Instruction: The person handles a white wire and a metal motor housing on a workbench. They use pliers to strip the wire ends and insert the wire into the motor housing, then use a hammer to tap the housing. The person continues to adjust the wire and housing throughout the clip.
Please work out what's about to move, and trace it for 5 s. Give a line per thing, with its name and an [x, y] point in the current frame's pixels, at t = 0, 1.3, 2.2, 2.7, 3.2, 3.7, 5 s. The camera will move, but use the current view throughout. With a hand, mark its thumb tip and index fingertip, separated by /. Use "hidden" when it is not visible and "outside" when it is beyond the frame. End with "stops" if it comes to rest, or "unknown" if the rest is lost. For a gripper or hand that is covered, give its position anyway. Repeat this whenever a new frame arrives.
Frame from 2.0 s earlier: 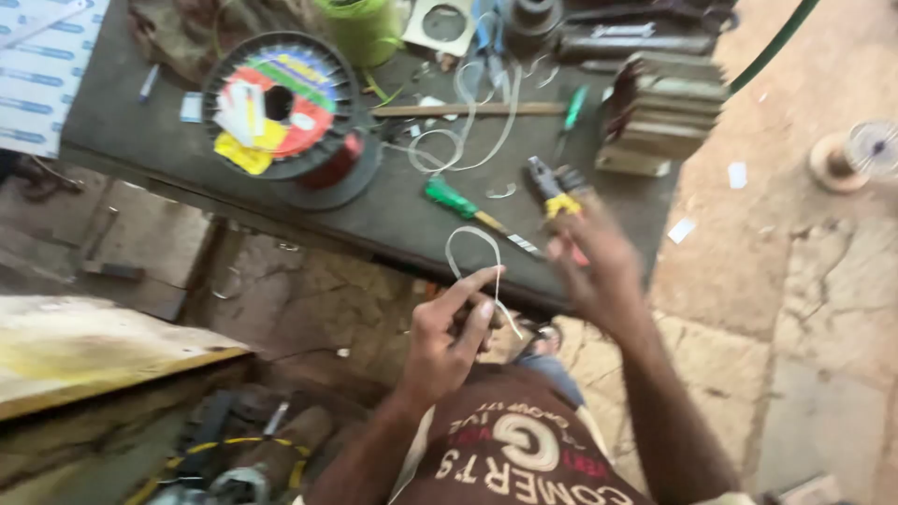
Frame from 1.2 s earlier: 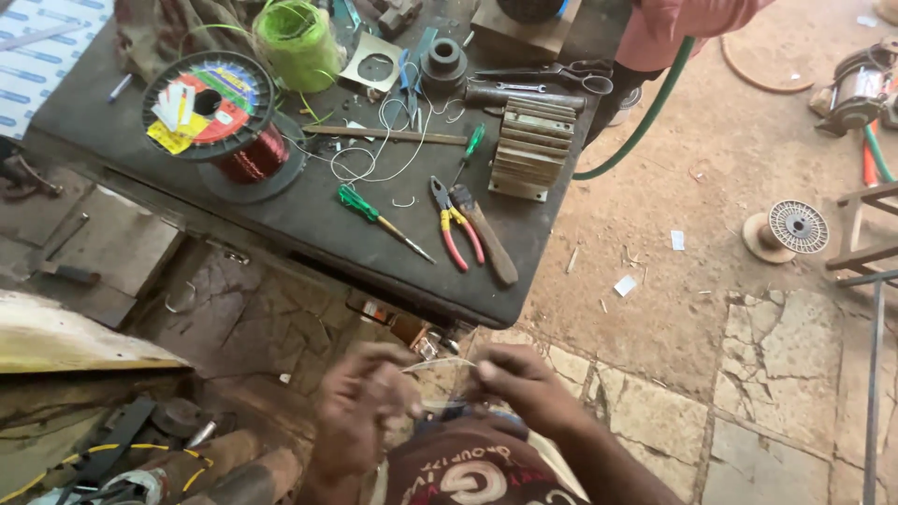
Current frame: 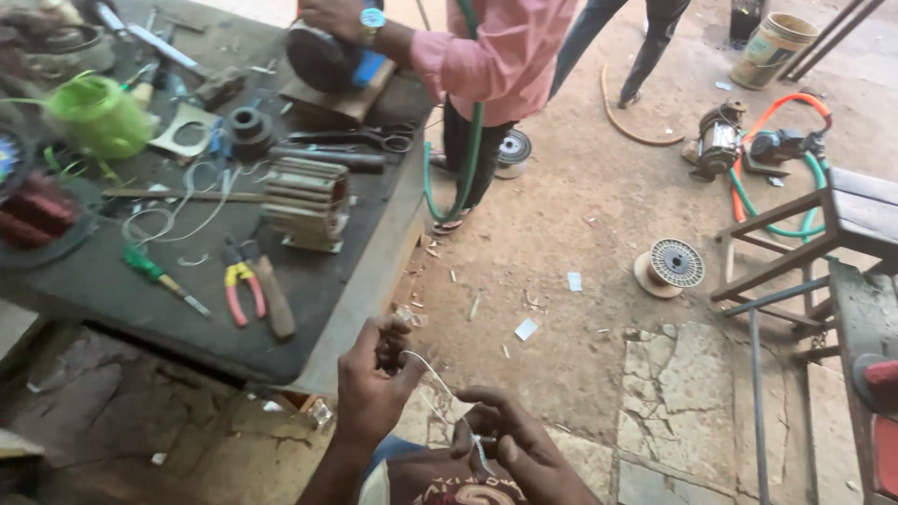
white wire loop: [442, 386] [473, 317] [528, 301] [510, 278] [495, 293] [471, 290] [484, 321]
left hand: [425, 354]/[407, 333] [470, 295]/[449, 257] [483, 283]/[496, 265] [460, 252]/[469, 233] [442, 262]/[449, 241] [418, 281]/[424, 256] [427, 313]/[431, 278]
right hand: [505, 443]/[459, 396] [513, 326]/[493, 315] [625, 290]/[566, 284] [653, 294]/[567, 265] [646, 303]/[558, 268] [593, 264]/[520, 252] [562, 311]/[540, 272]

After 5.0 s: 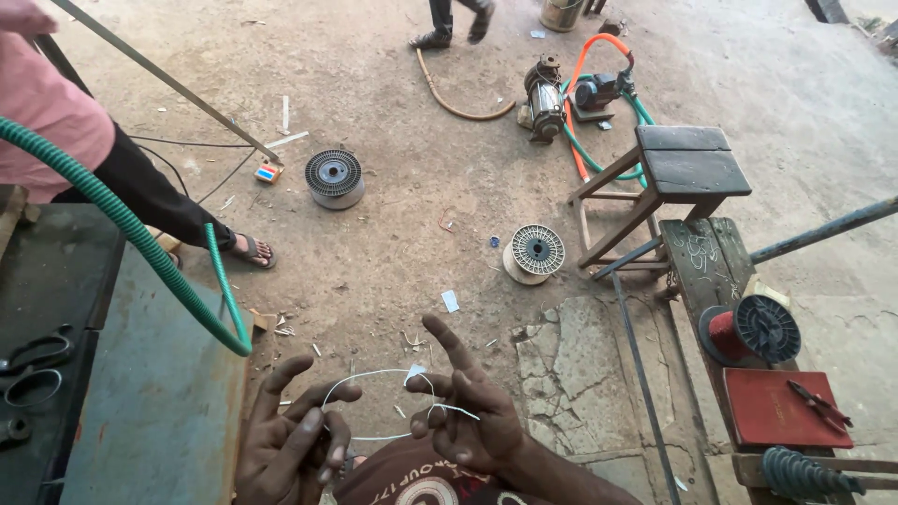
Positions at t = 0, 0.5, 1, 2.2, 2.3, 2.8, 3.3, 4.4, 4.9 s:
white wire loop: [382, 403] [393, 391] [395, 394] [346, 424] [345, 422] [346, 423] [372, 410] [399, 421] [316, 464]
left hand: [311, 413]/[306, 363] [325, 395]/[327, 356] [332, 402]/[348, 387] [285, 443]/[298, 418] [279, 446]/[291, 416] [279, 445]/[258, 391] [297, 435]/[278, 380] [333, 435]/[315, 379] outside/[196, 443]
right hand: [464, 372]/[431, 323] [476, 365]/[441, 318] [457, 388]/[430, 341] [448, 370]/[379, 362] [453, 354]/[376, 354] [471, 358]/[383, 350] [485, 355]/[404, 346] [501, 365]/[420, 360] [440, 371]/[355, 381]

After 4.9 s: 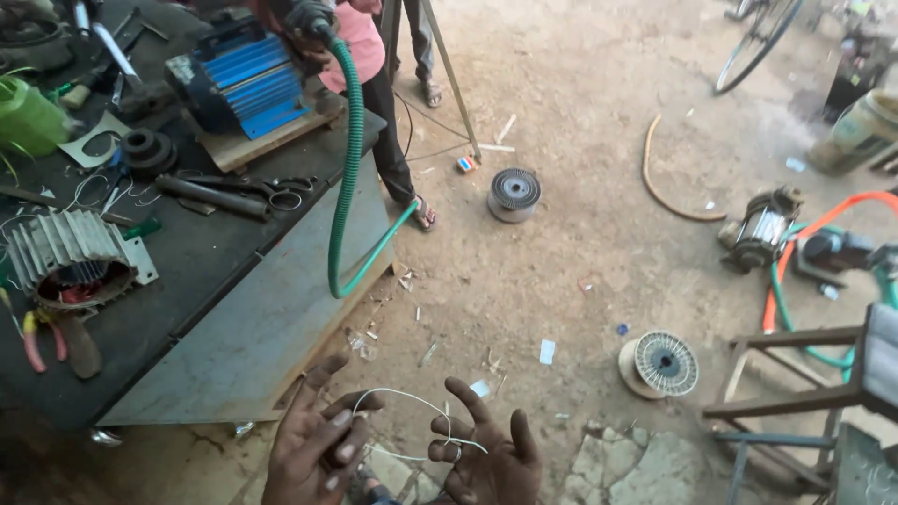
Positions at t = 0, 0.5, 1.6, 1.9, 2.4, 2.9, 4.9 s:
white wire loop: [403, 424] [404, 421] [319, 415] [319, 414] [265, 365] [283, 361] [236, 395]
finned metal motor housing: [76, 260] [76, 260] [76, 260] [76, 260] [76, 260] [76, 260] [189, 309]
left hand: [340, 415]/[341, 360] [341, 420]/[357, 402] [278, 406]/[281, 390] [275, 393]/[284, 380] [263, 403]/[230, 379] [291, 384]/[275, 375] [227, 409]/[226, 405]
right hand: [525, 409]/[453, 383] [518, 393]/[449, 388] [353, 395]/[346, 373] [355, 395]/[351, 384] [288, 353]/[283, 344] [303, 322]/[301, 309] [310, 292]/[319, 278]

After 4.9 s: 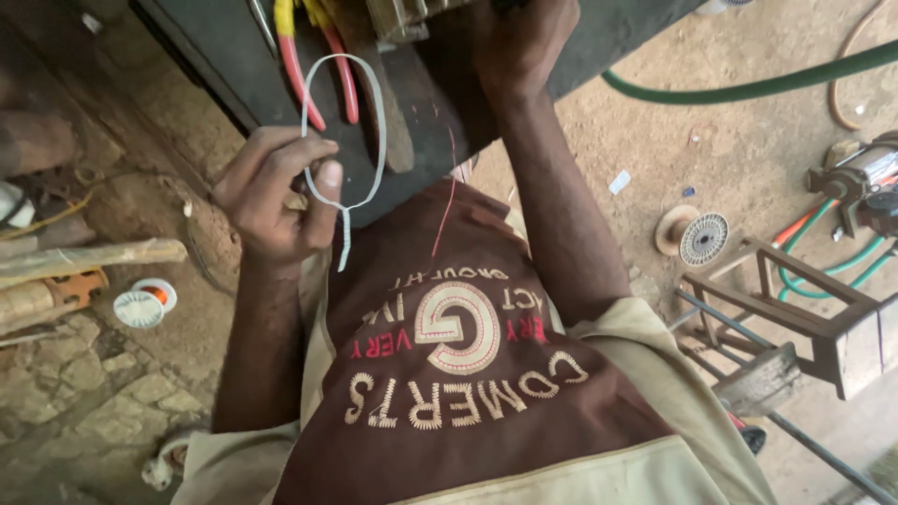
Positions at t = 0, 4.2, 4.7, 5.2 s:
white wire loop: [344, 136] hidden hidden [283, 14]
finned metal motor housing: [421, 14] hidden hidden [375, 42]

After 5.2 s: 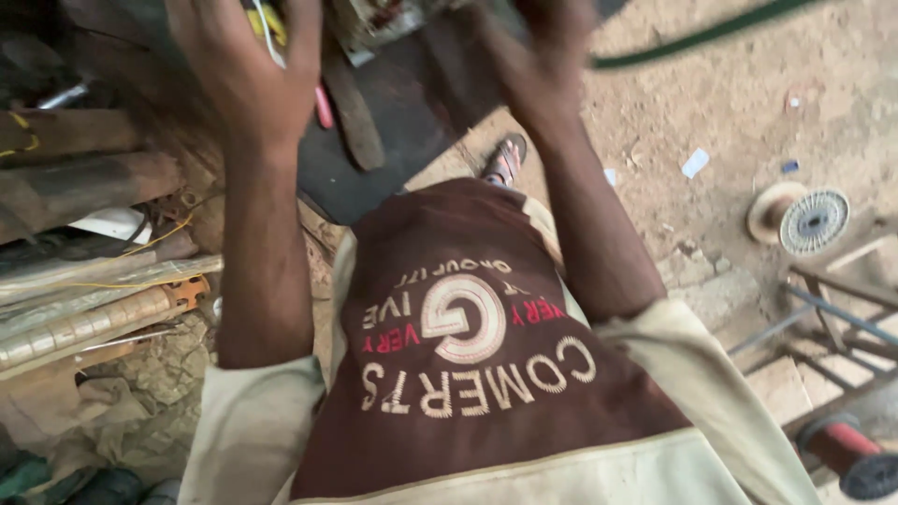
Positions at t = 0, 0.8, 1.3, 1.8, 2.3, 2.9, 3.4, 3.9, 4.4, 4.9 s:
white wire loop: [269, 35] [440, 179] [443, 182] [501, 175] [481, 77] [596, 84] [464, 87] [420, 72] [430, 70] [430, 70]
left hand: [299, 0]/outside [400, 179]/[368, 122] [402, 179]/[385, 142] [387, 137]/[389, 84] [262, 139]/[301, 90] [370, 136]/[312, 51] [240, 134]/[248, 119] [368, 144]/[371, 135] [414, 113]/[397, 60] [433, 107]/[414, 65]
right hand: [486, 3]/outside [475, 160]/[480, 130] [474, 152]/[488, 121] [553, 141]/[571, 108] [490, 31]/[500, 28] [617, 28]/[622, 28] [519, 42]/[526, 29] [463, 38]/[462, 37] [469, 27]/[461, 42] [472, 25]/[459, 41]

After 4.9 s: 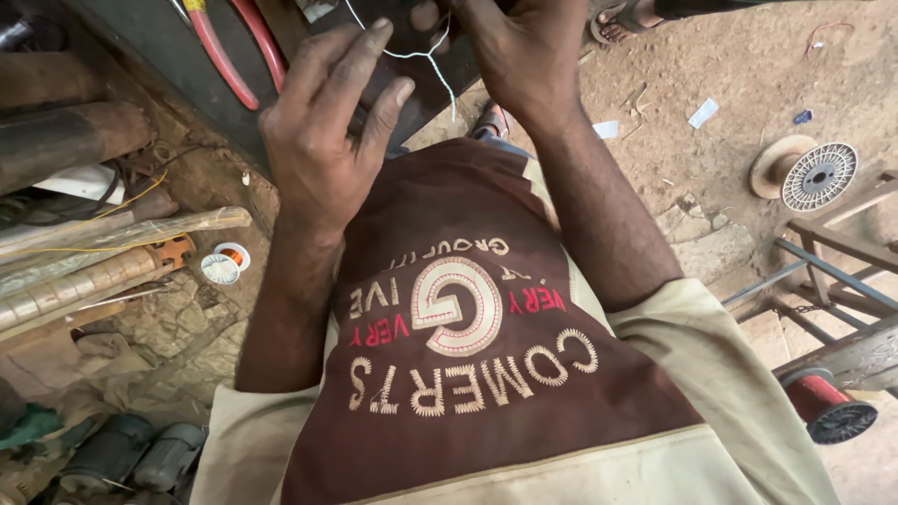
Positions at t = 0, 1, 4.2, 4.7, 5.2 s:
white wire loop: [403, 31] [391, 34] hidden [350, 31] hidden
finned metal motor housing: [319, 7] [319, 7] [319, 7] [319, 7] [408, 8]
left hand: [408, 78]/[380, 29] [394, 58]/[361, 25] [326, 35]/outside unknown

